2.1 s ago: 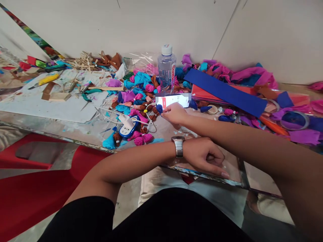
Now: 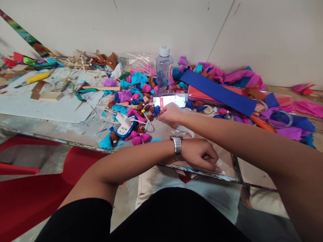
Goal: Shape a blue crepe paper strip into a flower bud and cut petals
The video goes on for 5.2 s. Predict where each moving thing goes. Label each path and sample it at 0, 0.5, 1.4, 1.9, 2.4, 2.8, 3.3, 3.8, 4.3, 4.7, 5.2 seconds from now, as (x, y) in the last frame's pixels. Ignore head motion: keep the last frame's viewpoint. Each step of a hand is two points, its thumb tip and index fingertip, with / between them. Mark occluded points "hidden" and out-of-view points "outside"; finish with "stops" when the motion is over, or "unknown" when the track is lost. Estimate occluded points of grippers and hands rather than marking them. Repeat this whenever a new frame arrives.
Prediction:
blue crepe paper strip: (219, 93) (219, 93) (215, 89) (216, 90) (244, 75) (223, 114) (223, 129) (230, 134) (218, 134) (215, 129) (218, 130)
left hand: (217, 177)/(202, 165) (216, 174)/(202, 165) (217, 173)/(201, 163) (220, 169)/(203, 163) (224, 146)/(217, 148) (210, 118)/(206, 116) (214, 120)/(209, 122) (221, 135)/(214, 141) (211, 136)/(210, 131) (208, 135)/(212, 132) (215, 132)/(207, 133)
right hand: (158, 119)/(159, 118) (163, 119)/(162, 118) (209, 99)/(213, 89) (220, 99)/(229, 87) (248, 83)/(246, 82) (224, 109)/(225, 109) (222, 123)/(214, 122) (237, 117)/(225, 111) (221, 117)/(219, 112) (221, 119)/(217, 115) (220, 119)/(220, 115)

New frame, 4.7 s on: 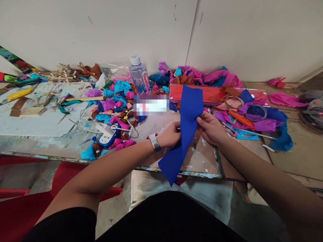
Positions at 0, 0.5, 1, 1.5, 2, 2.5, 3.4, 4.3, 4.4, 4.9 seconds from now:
blue crepe paper strip: (187, 129) (189, 129) (188, 129) (190, 131) (188, 130) (195, 113) (189, 128) (183, 126) (184, 126) (186, 129)
left hand: (189, 135)/(193, 131) (193, 132)/(188, 133) (186, 117)/(180, 122) (187, 119)/(183, 123) (190, 123)/(184, 124) (183, 119)/(182, 113) (192, 127)/(186, 119) (188, 122)/(181, 112) (189, 125)/(181, 112) (190, 132)/(187, 114)
right hand: (196, 119)/(195, 115) (197, 118)/(197, 115) (215, 106)/(200, 108) (194, 119)/(202, 110) (185, 135)/(185, 118) (200, 120)/(204, 103) (189, 124)/(190, 128) (191, 121)/(194, 113) (191, 120)/(193, 112) (189, 124)/(189, 113)

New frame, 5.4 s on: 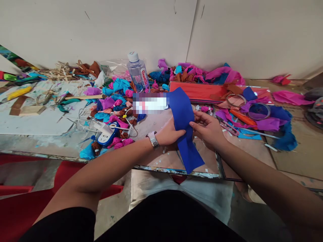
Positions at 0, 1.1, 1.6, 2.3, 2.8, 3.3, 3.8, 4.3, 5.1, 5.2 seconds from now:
blue crepe paper strip: (185, 128) (200, 91) (199, 123) (193, 119) (191, 117) (189, 115) (190, 116) (196, 112) (188, 99) (188, 97)
pink-handled scissors: (227, 127) (227, 127) (227, 127) (227, 127) (227, 127) (229, 116) (221, 119) (224, 110) (229, 108) (228, 108)
left hand: (187, 132)/(188, 117) (184, 110)/(181, 106) (179, 107)/(180, 103) (184, 121)/(181, 104) (180, 123)/(184, 107) (181, 115)/(176, 110) (181, 115)/(178, 110) (190, 134)/(190, 124) (180, 119)/(179, 107) (180, 117)/(177, 105)
right hand: (190, 123)/(190, 112) (235, 107)/(240, 103) (237, 101)/(237, 99) (210, 109)/(210, 97) (220, 123)/(221, 116) (224, 111)/(221, 110) (210, 110)/(210, 109) (214, 100)/(215, 98) (216, 104)/(215, 101) (215, 103)/(214, 104)

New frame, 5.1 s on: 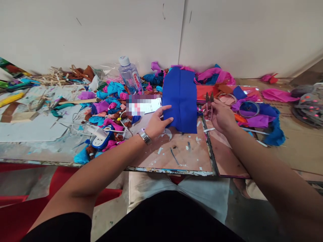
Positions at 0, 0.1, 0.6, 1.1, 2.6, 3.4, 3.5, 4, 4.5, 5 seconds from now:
blue crepe paper strip: (180, 100) (180, 98) (185, 102) (174, 96) (179, 98) (204, 103) (225, 83) (190, 95) (183, 104) (184, 99)
pink-handled scissors: (209, 108) (208, 108) hidden (199, 116) (200, 116) hidden hidden (210, 7) (202, 85) (199, 74)
left hand: (174, 120)/(172, 108) (173, 118)/(171, 106) (178, 128)/(176, 109) (176, 122)/(170, 102) (173, 127)/(182, 108) (184, 120)/(180, 103) (184, 121)/(180, 108) (173, 111)/(174, 115) (171, 114)/(171, 109) (169, 114)/(170, 99)
right hand: (207, 104)/(206, 101) (206, 103)/(206, 104) (201, 109)/(197, 102) (199, 111)/(192, 113) (198, 110)/(195, 113) (224, 97)/(228, 84) (234, 85)/(247, 58) (206, 25)/(211, 18) (198, 90)/(203, 89) (198, 80)/(200, 82)

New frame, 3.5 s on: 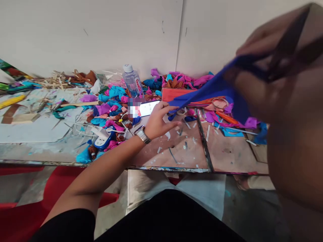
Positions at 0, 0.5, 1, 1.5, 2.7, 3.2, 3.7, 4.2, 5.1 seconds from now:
blue crepe paper strip: (215, 89) (187, 98) (180, 107) (181, 102) (180, 100) stops
pink-handled scissors: (285, 57) (205, 31) (199, 90) (198, 82) (200, 98) (188, 129) (183, 140) (184, 138) (186, 137)
left hand: (181, 122)/(178, 110) (171, 113)/(172, 117) (169, 116)/(169, 112) (167, 116)/(168, 102) (174, 122)/(176, 114) (173, 120)/(174, 112) (173, 120)/(173, 112) (172, 120)/(173, 112) (173, 120)/(175, 114)
right hand: (220, 91)/(228, 71) (199, 41)/(204, 35) (194, 95)/(199, 93) (193, 85)/(196, 87) (194, 86)/(190, 94) (186, 127)/(180, 129) (183, 136)/(179, 141) (183, 133)/(181, 139) (183, 130)/(181, 137)

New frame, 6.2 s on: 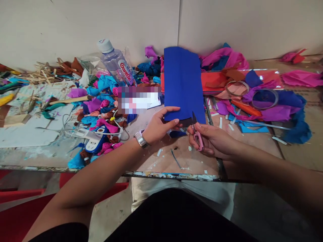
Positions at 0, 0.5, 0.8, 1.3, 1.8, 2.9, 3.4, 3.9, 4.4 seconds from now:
left hand: (181, 120)/(180, 110) (182, 121)/(181, 110) (182, 121)/(183, 112) (182, 120)/(182, 113) stops

